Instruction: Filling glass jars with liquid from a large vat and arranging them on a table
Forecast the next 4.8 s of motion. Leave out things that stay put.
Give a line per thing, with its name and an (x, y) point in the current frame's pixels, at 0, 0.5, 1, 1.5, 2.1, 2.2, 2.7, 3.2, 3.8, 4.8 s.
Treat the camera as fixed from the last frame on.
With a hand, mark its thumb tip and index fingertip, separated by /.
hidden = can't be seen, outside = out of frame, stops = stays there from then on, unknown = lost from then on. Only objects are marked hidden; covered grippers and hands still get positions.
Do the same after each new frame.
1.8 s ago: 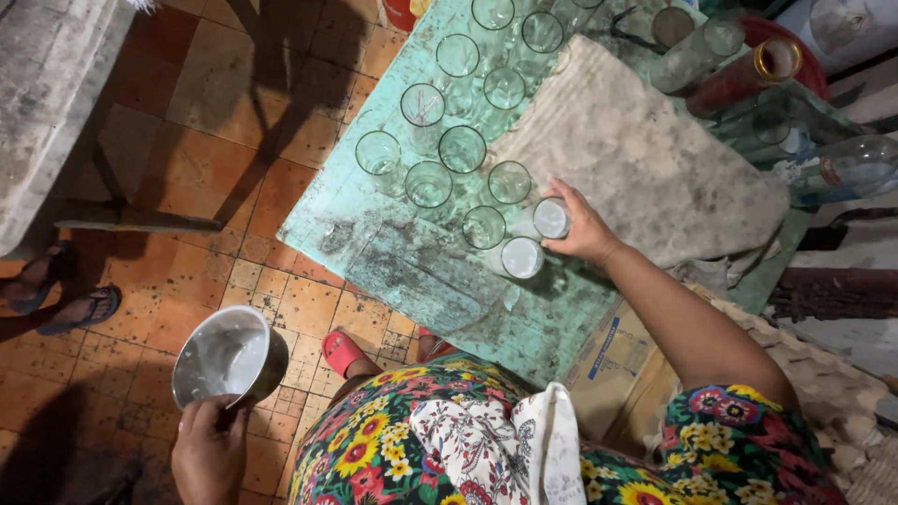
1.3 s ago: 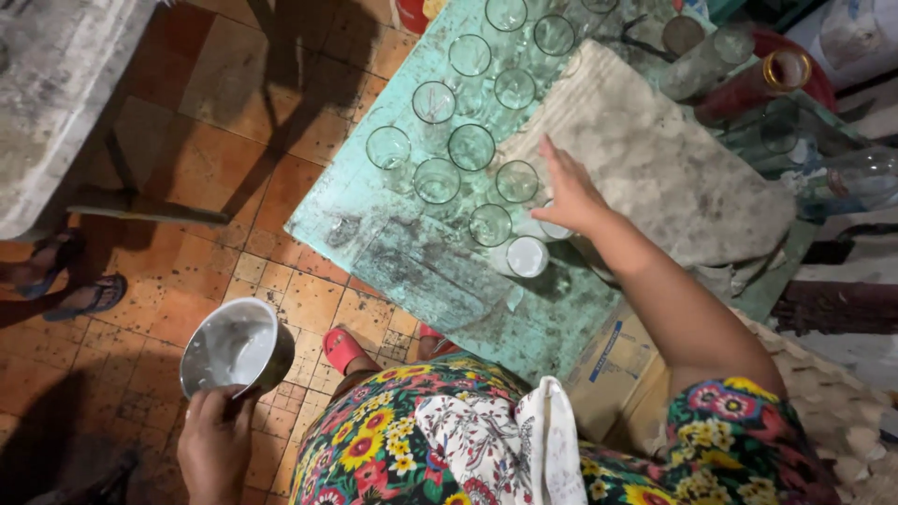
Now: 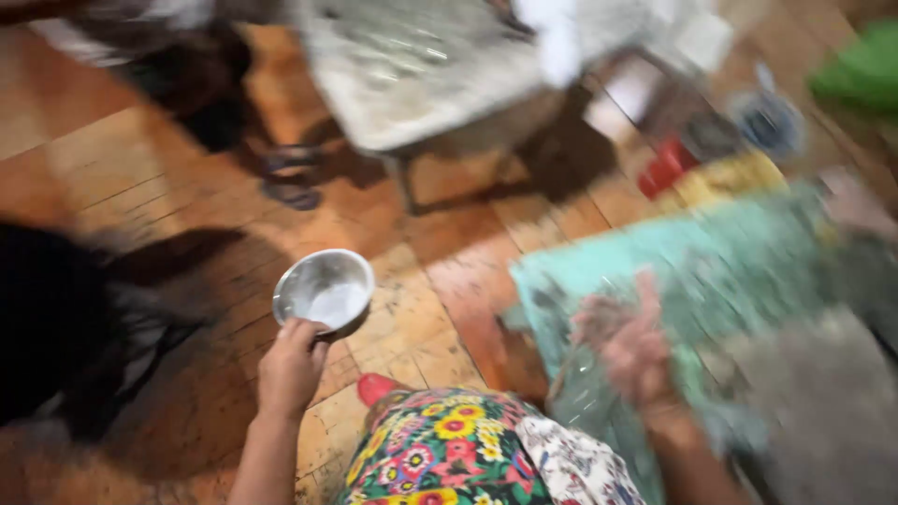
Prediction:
small metal bowl: (324, 292) (99, 344) outside outside (7, 258) (25, 255) outside (18, 258) outside outside
tall clear glass jar: (603, 351) (314, 308) (89, 350) outside (25, 311) (30, 325) (21, 366) (30, 387) (56, 387) (21, 422)
left hand: (328, 340)/(327, 332) (134, 398)/(129, 386) outside outside outside/(19, 269) (18, 258)/(39, 261) outside (6, 272)/(28, 272) outside outside
right hand: (646, 340)/(648, 269) (307, 297)/(299, 262) (62, 350)/(75, 317) outside (16, 312)/(36, 285) (23, 332)/(37, 303) outside/(47, 334) (11, 403)/(40, 360) (72, 373)/(49, 361) outside/(65, 386)

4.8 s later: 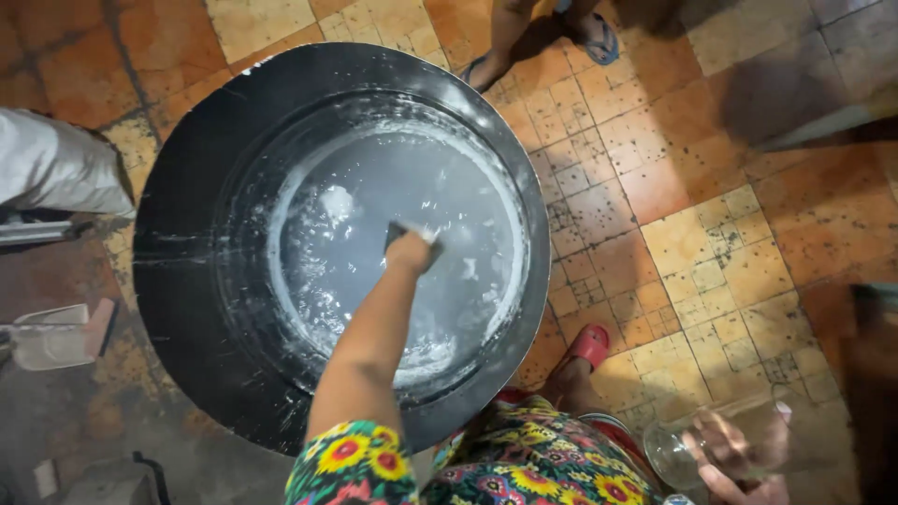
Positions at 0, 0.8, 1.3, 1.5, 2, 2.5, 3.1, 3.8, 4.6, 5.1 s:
small metal bowl: (414, 241) (394, 289) (407, 279) (414, 276) (421, 284) (354, 369) outside outside outside outside
tall clear glass jar: (730, 440) (716, 416) (719, 436) (718, 435) (710, 400) (623, 391) (482, 402) (403, 426) (388, 439) (393, 451)
left hand: (431, 244)/(422, 250) (398, 307)/(404, 310) (407, 294)/(412, 296) (405, 298)/(411, 299) (405, 321)/(409, 317) (350, 431)/(360, 426) outside outside outside outside
right hand: (704, 477)/(783, 410) (679, 454)/(696, 397) (687, 472)/(741, 405) (684, 473)/(689, 420) (684, 446)/(752, 361) (616, 448)/(636, 350) (495, 462)/(479, 329) (440, 483)/(404, 353) (418, 502)/(387, 360) outside/(397, 368)

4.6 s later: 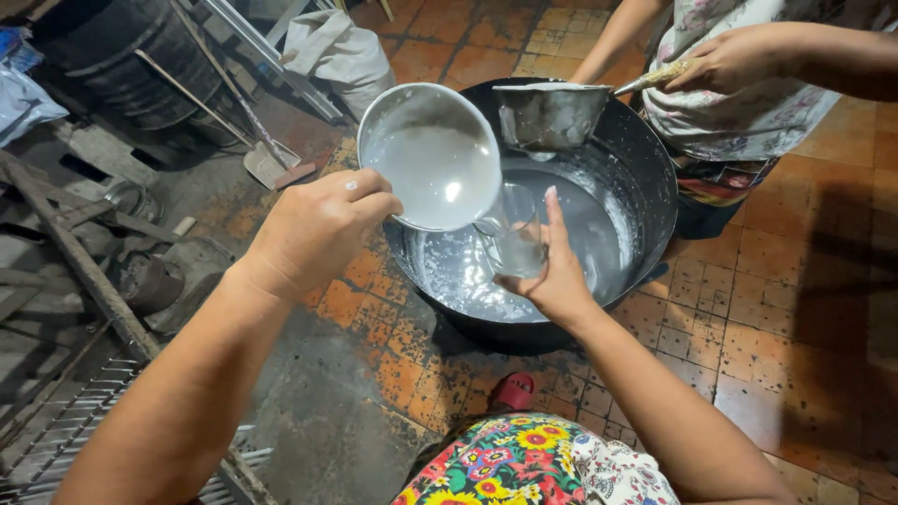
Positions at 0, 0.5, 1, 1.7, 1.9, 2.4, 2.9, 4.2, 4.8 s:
small metal bowl: (429, 157) (426, 155) (429, 155) (447, 164) (454, 167) (468, 176) (490, 177) (546, 240) (501, 264)
tall clear glass jar: (511, 233) (511, 237) (508, 241) (509, 245) (510, 248) (511, 249) (513, 250) (750, 395) outside
left hand: (386, 198)/(380, 214) (376, 198)/(370, 216) (379, 201)/(369, 221) (384, 209)/(380, 230) (390, 214)/(386, 237) (412, 223)/(406, 247) (441, 237)/(435, 256) (542, 254)/(541, 258) (512, 274)/(501, 270)
right hand: (489, 285)/(550, 192) (487, 289)/(554, 196) (483, 295)/(550, 200) (485, 300)/(550, 204) (486, 299)/(551, 204) (484, 300)/(549, 205) (490, 297)/(554, 206) (670, 398)/(835, 387) (724, 502)/(701, 493)

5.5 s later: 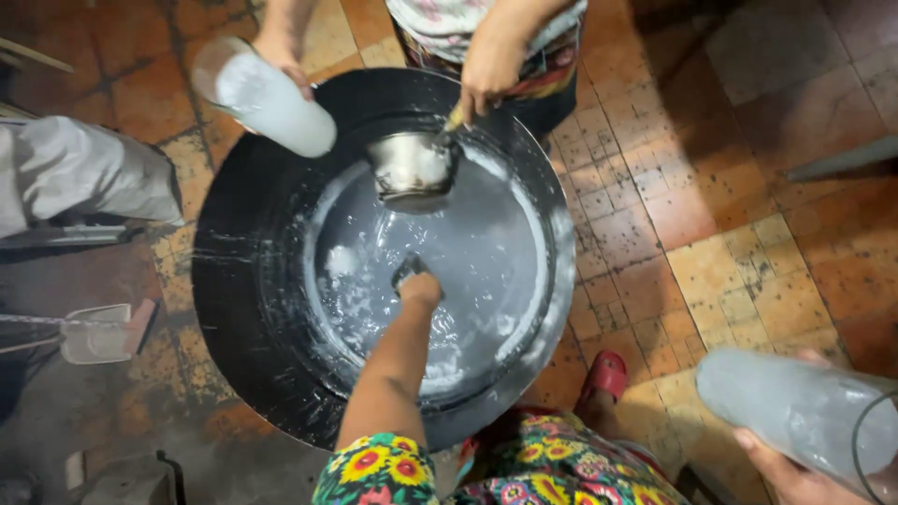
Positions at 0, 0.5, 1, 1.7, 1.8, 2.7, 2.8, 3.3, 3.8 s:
small metal bowl: (413, 275) (413, 289) (346, 373) outside outside outside outside outside (270, 486)
tall clear glass jar: (800, 414) (752, 387) (584, 351) (451, 373) (447, 374) (443, 360) (443, 362) (439, 361) (450, 352)
left hand: (438, 293)/(432, 290) (406, 317)/(410, 312) (344, 447)/(347, 444) outside outside outside outside outside outside
right hand: (743, 436)/(801, 359) (683, 420)/(816, 320) (579, 407)/(618, 289) (463, 437)/(470, 289) (458, 435)/(463, 291) (448, 421)/(461, 276) (449, 419)/(462, 282) (447, 424)/(459, 278) (453, 413)/(467, 274)

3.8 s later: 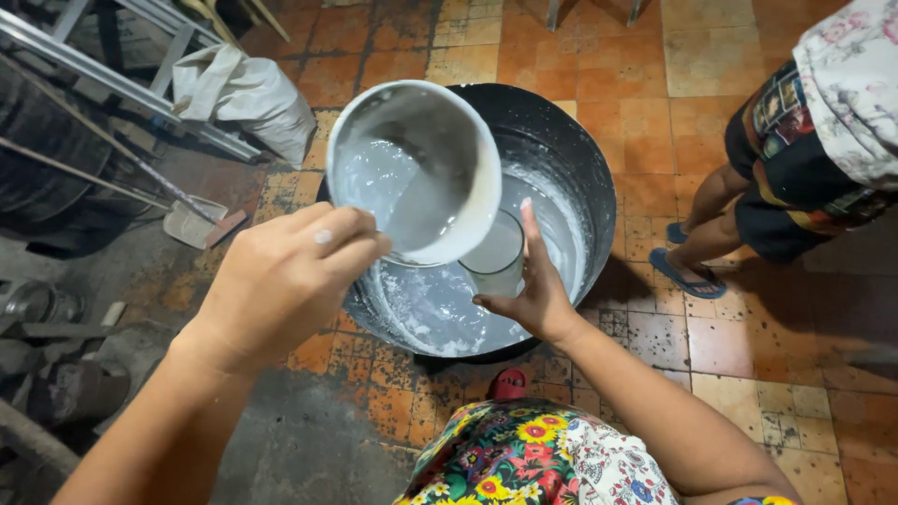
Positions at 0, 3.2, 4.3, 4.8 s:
tall clear glass jar: (494, 254) outside outside outside
right hand: (474, 301)/(531, 204) outside outside outside

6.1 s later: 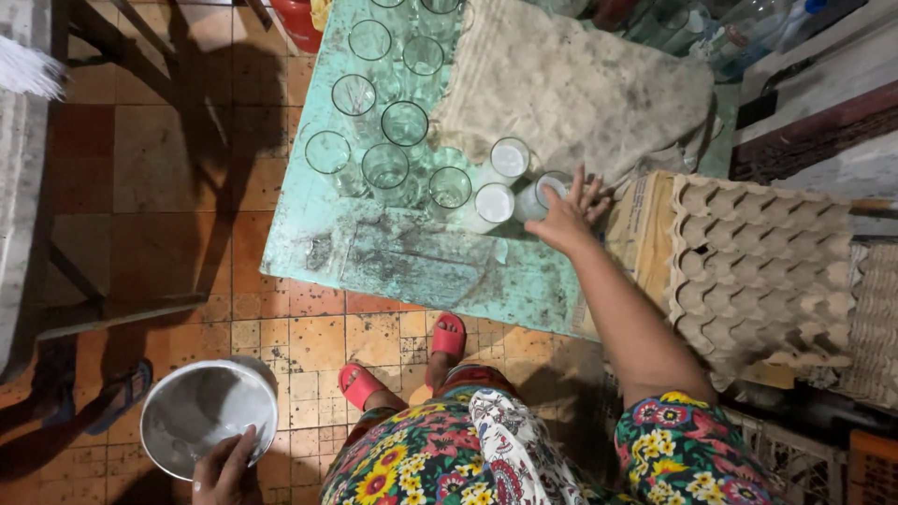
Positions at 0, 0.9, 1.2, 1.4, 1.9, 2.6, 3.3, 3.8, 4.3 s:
small metal bowl: (210, 418) (231, 394) (255, 379) (304, 340) (371, 291) (360, 280) (322, 237) (305, 227) (283, 222)
left hand: (243, 463)/(250, 433) (263, 431)/(267, 411) (278, 434)/(283, 400) (316, 381)/(305, 406) (374, 340)/(364, 349) (362, 338)/(355, 339) (315, 299)/(302, 292) (292, 271)/(284, 278) (275, 272)/(267, 272)
right hand: (526, 228)/(540, 189) (540, 230)/(547, 205) (552, 213)/(553, 197) (559, 208)/(555, 189) (389, 291)/(387, 289) (378, 303)/(385, 281) (339, 248)/(338, 248) (328, 246)/(327, 243) (299, 251)/(301, 243)

